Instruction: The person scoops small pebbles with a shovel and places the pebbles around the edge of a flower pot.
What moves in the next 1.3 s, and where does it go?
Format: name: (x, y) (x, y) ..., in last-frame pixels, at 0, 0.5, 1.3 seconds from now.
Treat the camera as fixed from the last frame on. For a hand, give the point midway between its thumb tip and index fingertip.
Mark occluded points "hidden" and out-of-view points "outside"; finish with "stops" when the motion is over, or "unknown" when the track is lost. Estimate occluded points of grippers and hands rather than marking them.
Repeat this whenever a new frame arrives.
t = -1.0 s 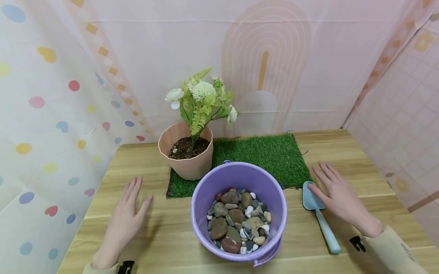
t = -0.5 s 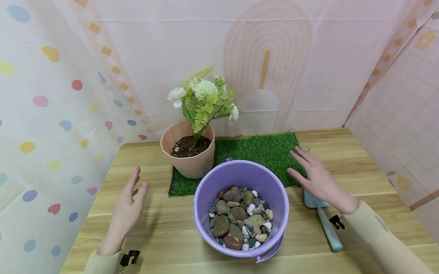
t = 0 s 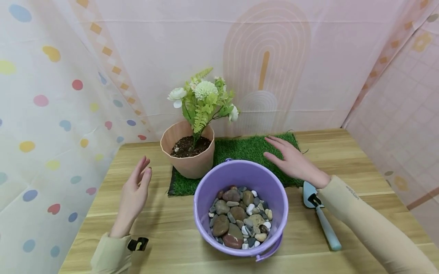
left hand: (139, 161) (142, 145) (154, 138)
right hand: (254, 145) (229, 134) (201, 135)

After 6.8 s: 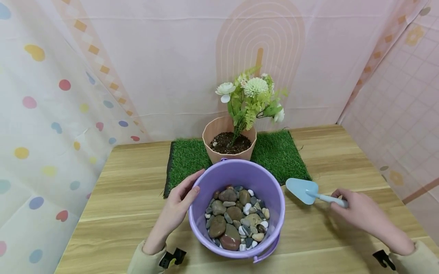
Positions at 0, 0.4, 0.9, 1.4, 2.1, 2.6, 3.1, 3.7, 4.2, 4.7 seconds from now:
light blue shovel: (314, 195) (314, 180) (296, 167) (265, 175) (259, 181) (256, 180) (246, 189) (245, 193) stops
right hand: (318, 200) (317, 186) (302, 173) (270, 177) (260, 180) (257, 177) (245, 186) (243, 191) stops

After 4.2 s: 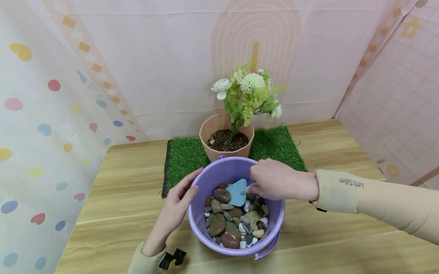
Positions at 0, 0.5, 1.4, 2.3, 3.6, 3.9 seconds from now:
light blue shovel: (245, 191) (245, 192) (235, 196) (242, 183) (238, 136) (235, 133)
reddish-brown oval pebble: (222, 196) (222, 196) (214, 198) (217, 184) (219, 134) (217, 133)
right hand: (245, 188) (246, 190) (237, 197) (244, 182) (240, 140) (234, 136)

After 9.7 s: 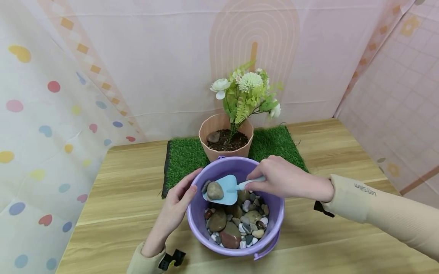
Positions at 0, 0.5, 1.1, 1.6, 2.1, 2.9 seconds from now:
light blue shovel: (235, 188) (246, 181) (250, 160) (251, 141) (243, 135) (235, 138)
gray-tan rounded pebble: (215, 191) (224, 182) (229, 160) (232, 139) (225, 134) (219, 140)
small dark gray oblong pebble: (206, 187) (214, 177) (220, 154) (224, 134) (218, 131) hidden
right hand: (235, 187) (246, 179) (252, 159) (253, 142) (242, 136) (234, 137)

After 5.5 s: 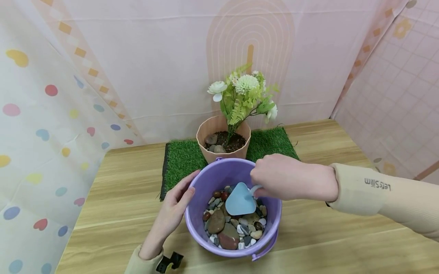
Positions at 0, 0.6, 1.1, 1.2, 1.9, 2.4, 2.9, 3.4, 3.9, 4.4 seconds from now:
light blue shovel: (249, 194) (241, 202) (234, 208) (233, 213) (229, 210) (229, 203) (239, 193) (248, 173) (247, 142) (243, 134)
large olive-brown pebble: (216, 221) (216, 221) (212, 222) (210, 222) (209, 218) (207, 210) (214, 199) (223, 177) (226, 142) (225, 133)
small pale gray pebble: hidden hidden hidden hidden hidden (203, 225) (208, 214) (216, 189) (218, 150) (217, 140)
right hand: (247, 194) (239, 199) (234, 207) (233, 210) (229, 207) (228, 200) (238, 189) (248, 169) (248, 142) (241, 134)

